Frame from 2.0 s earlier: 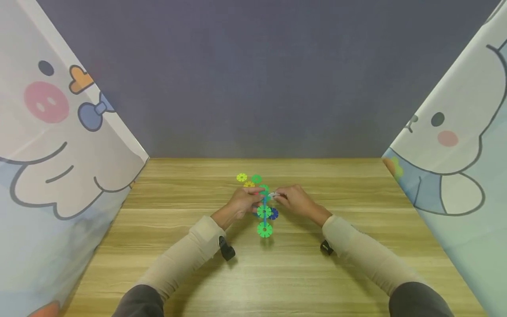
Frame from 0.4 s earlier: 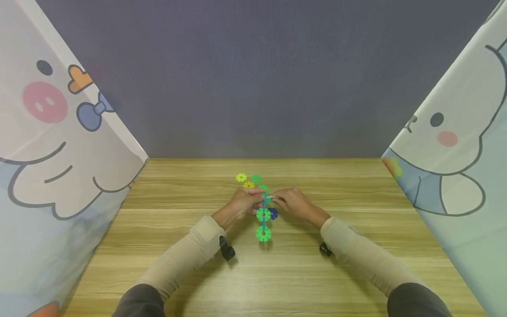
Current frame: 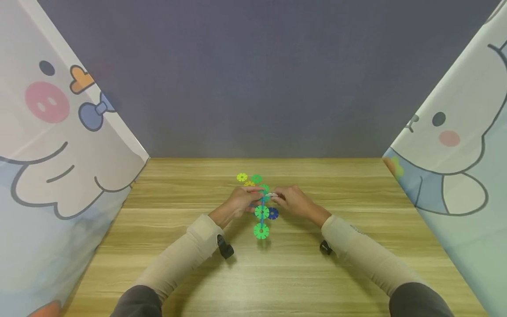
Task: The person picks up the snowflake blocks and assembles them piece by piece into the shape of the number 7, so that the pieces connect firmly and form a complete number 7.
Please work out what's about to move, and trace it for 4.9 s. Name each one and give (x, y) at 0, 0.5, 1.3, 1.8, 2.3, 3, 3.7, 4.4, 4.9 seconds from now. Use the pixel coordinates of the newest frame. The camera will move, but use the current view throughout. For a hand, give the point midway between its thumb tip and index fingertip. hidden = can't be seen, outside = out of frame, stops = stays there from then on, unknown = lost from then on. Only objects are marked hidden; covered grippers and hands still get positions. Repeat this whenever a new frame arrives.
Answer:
dark blue snowflake block: (273, 213) (273, 213) (271, 213) (273, 211) (275, 208) (277, 201) (277, 198) (276, 200) (275, 196)
right hand: (271, 202) (273, 206) (271, 218) (273, 215) (274, 212) (278, 205) (279, 202) stops

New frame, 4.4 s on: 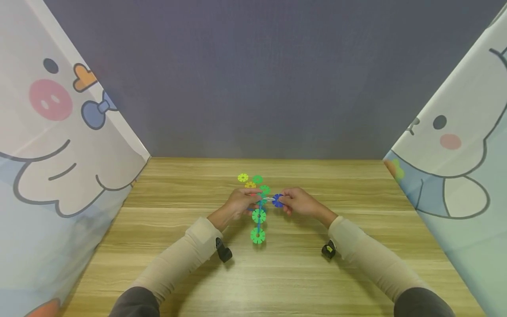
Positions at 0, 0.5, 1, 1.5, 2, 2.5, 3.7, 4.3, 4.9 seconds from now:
left hand: (261, 197) (260, 193) (260, 195) (263, 195) (270, 203) (270, 205) (272, 208) stops

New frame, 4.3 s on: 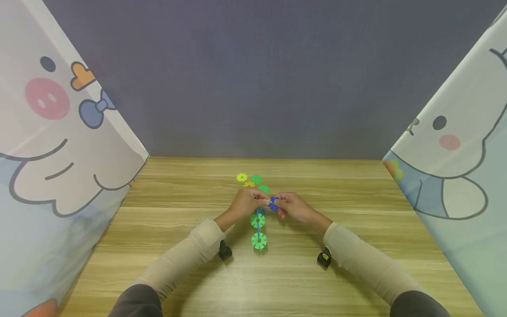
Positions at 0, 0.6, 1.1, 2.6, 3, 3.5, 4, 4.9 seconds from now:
snowflake block assembly: (258, 219) (254, 221) (253, 222) (244, 225) stops
dark blue snowflake block: (274, 203) (271, 205) (268, 204) (261, 206) stops
right hand: (274, 207) (273, 209) (271, 209) (274, 193) (268, 192) (264, 189) (268, 195) (272, 199)

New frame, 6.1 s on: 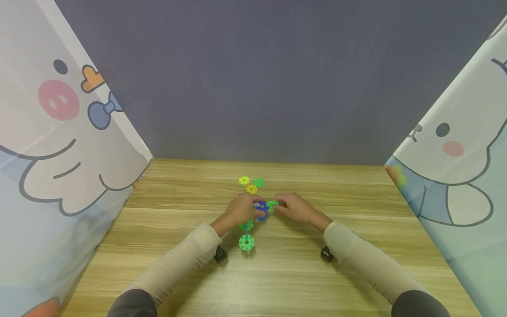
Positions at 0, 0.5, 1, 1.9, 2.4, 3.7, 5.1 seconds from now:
snowflake block assembly: (246, 225) (246, 224) (244, 221) (238, 220) (234, 223) (235, 225) (237, 227)
dark blue snowflake block: (261, 207) (261, 204) (259, 200) (251, 198) (248, 201) (250, 204) (254, 204)
green snowflake block: (272, 204) (270, 202) (267, 199) (260, 198) (256, 199) (259, 203) (264, 204)
light blue snowflake block: (261, 216) (261, 216) (261, 216) (261, 216) (260, 216) (271, 203) (272, 205)
left hand: (265, 211) (265, 209) (262, 205) (256, 203) (252, 204) (254, 208) (260, 209)
right hand: (274, 211) (272, 209) (268, 206) (266, 214) (258, 216) (271, 204) (270, 204)

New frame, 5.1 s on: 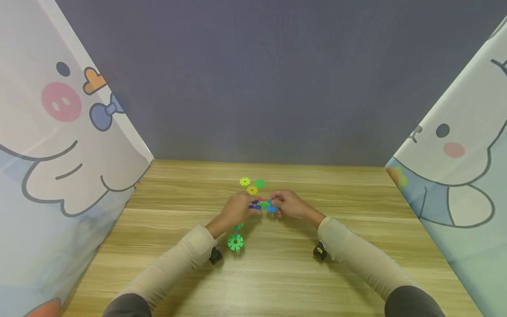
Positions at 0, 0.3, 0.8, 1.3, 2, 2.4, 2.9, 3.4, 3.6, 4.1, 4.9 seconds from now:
snowflake block assembly: (238, 227) (236, 226) (235, 226) (237, 228) (235, 233) (236, 235) (236, 236) (233, 236) stops
green snowflake block: (264, 204) (262, 203) (261, 203) (262, 205) (258, 208) (258, 209) (256, 208) (253, 207) stops
light blue snowflake block: (273, 206) (271, 205) (270, 205) (270, 206) (266, 208) (266, 209) (264, 208) (260, 207) stops
right hand: (270, 205) (268, 204) (268, 205) (270, 205) (266, 208) (266, 208) (264, 206) (265, 193) (265, 189) (260, 182) (265, 188)

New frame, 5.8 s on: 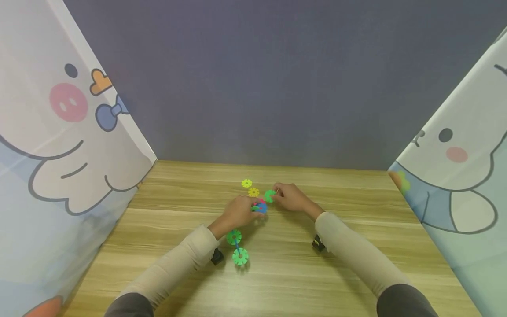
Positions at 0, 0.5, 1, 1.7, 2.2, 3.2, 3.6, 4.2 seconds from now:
green snowflake block: (270, 195) (272, 202) (273, 203) (270, 204) (267, 204) (264, 205) stops
right hand: (271, 199) (274, 206) (274, 207) (272, 211) (269, 211) (268, 201) (262, 192) (256, 192)

